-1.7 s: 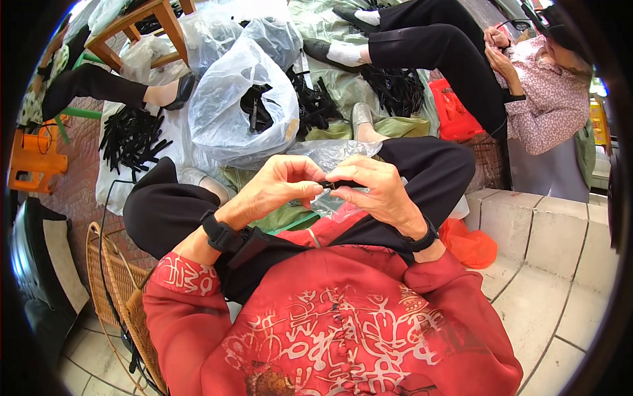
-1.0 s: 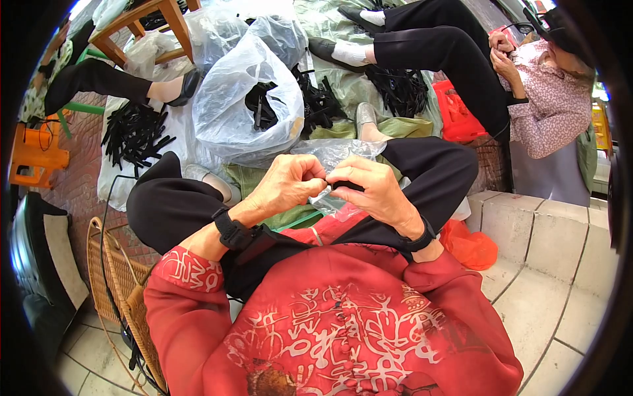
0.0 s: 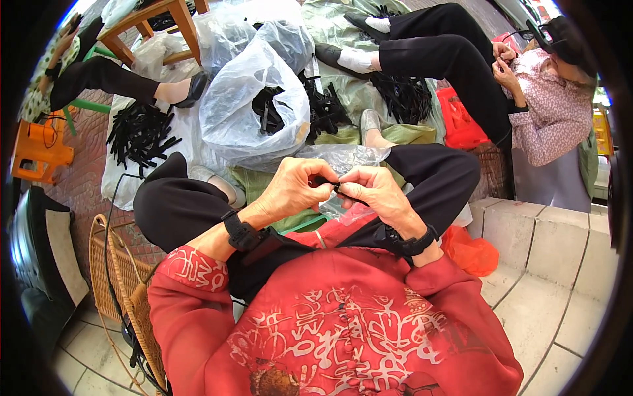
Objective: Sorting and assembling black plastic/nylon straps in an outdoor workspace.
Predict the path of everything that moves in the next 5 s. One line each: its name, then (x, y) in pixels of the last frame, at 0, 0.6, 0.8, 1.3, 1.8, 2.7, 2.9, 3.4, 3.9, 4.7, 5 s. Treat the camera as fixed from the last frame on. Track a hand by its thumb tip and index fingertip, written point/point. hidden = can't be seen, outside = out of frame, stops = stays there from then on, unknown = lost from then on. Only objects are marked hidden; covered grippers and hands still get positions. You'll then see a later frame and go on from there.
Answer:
left hand: (329, 186)/(334, 183) (333, 189)/(334, 188) (329, 187)/(330, 187) (329, 184)/(329, 183) (333, 184)/(333, 186) (328, 184)/(334, 186) (328, 186)/(334, 186) (326, 174)/(333, 187) (321, 169)/(331, 183) (333, 186)/(336, 191) (325, 183)/(328, 191)
right hand: (344, 186)/(339, 186) (340, 190)/(341, 191) (339, 189)/(338, 190) (339, 196)/(339, 180) (343, 192)/(342, 179) (349, 195)/(346, 182) (349, 197)/(345, 184) (347, 197)/(344, 183) (348, 198)/(344, 183) (346, 200)/(343, 183) (352, 197)/(349, 181)

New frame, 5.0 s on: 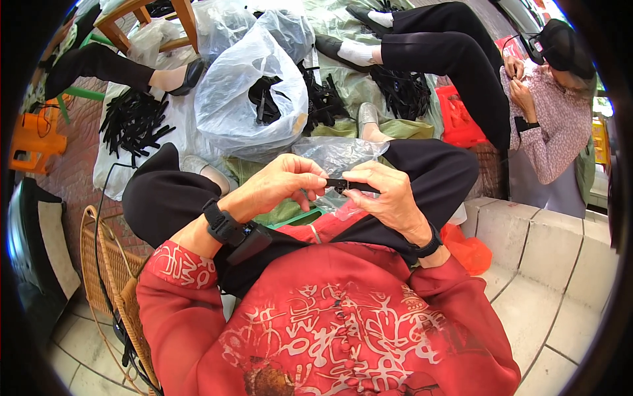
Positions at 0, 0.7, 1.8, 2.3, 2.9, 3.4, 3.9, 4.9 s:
black strap with metal buckle: (344, 184) (346, 190) (339, 195) (337, 192) (329, 187) (334, 186) (334, 180) (331, 179)
left hand: (324, 177)/(327, 185) (334, 189)/(333, 192) (325, 194)/(324, 195) (325, 189)/(323, 192) (321, 182)/(317, 182) (317, 186)/(318, 188) (321, 179)/(320, 181) (322, 182)/(321, 182)
right hand: (351, 192)/(349, 175) (346, 196)/(343, 181) (339, 200)/(340, 187) (337, 197)/(335, 182) (334, 193)/(329, 180) (333, 191)/(331, 178) (335, 189)/(332, 175) (334, 185)/(330, 178)

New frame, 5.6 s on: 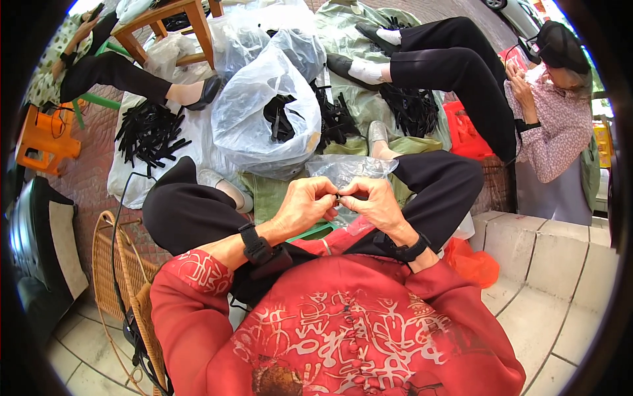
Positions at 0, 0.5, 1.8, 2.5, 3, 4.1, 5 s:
black strap with metal buckle: (338, 198) (336, 201) (330, 200) (339, 188) (340, 194) (336, 183) (357, 206)
left hand: (332, 196)/(337, 197) (330, 201)/(333, 201) (329, 196)/(329, 196) (332, 187)/(336, 188) (335, 190)/(336, 191) (330, 183)/(336, 182) (336, 206)/(339, 204)
right hand: (344, 200)/(341, 196) (342, 202)/(341, 199) (335, 208)/(335, 196) (337, 198)/(339, 186) (343, 192)/(338, 189) (345, 184)/(343, 180) (359, 211)/(362, 197)

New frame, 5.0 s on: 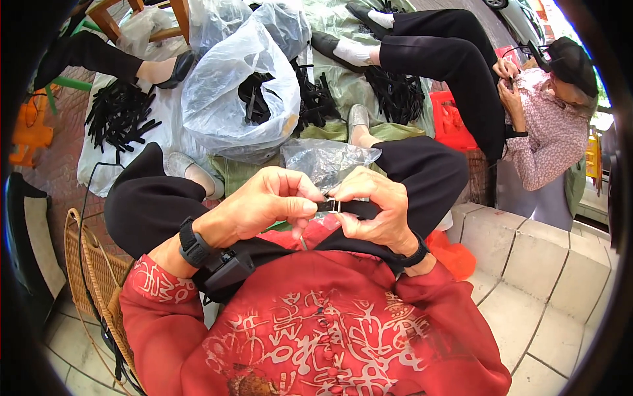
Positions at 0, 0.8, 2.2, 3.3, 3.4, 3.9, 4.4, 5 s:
black strap with metal buckle: (337, 206) (335, 210) (334, 213) (318, 208) (312, 208) (312, 194) (316, 192) (322, 199)
left hand: (314, 206)/(317, 203) (320, 205)/(316, 204) (317, 217)/(321, 214) (306, 202)/(304, 203) (300, 201)/(298, 203) (304, 194)/(304, 194) (309, 193)/(312, 193) (309, 196)/(310, 197)
right hand: (339, 210)/(343, 197) (333, 215)/(334, 202) (332, 220)/(334, 204) (319, 215)/(318, 200) (315, 214)/(313, 199) (319, 199)/(315, 194) (321, 194)/(320, 192) (321, 207)/(320, 191)

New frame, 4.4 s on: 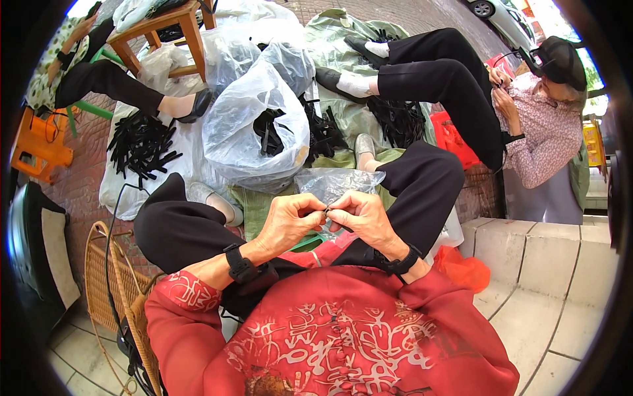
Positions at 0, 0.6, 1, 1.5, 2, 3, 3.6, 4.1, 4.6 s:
right hand: (332, 212)/(331, 211) (332, 223)/(331, 209) (335, 222)/(332, 209) (336, 221)/(336, 209) (334, 223)/(331, 209) (336, 224)/(331, 211) (335, 223)/(335, 210) (335, 224)/(335, 209) (342, 214)/(334, 207)

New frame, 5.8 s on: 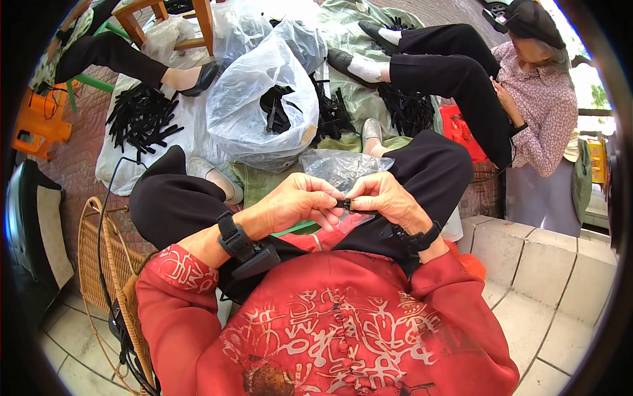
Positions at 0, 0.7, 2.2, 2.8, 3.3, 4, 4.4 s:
black strap with metal buckle: (346, 204) (344, 198) (337, 174) (325, 180) (328, 175) (341, 174) (354, 184)
left hand: (332, 199)/(342, 199) (338, 197)/(338, 198) (324, 173)/(324, 169) (320, 178)/(323, 174) (327, 171)/(329, 170) (336, 192)/(331, 183) (341, 192)/(337, 195)
right hand: (353, 202)/(348, 200) (348, 200)/(347, 198) (345, 182)/(355, 165) (330, 193)/(341, 193) (339, 185)/(343, 194) (346, 181)/(345, 188) (356, 179)/(357, 181)

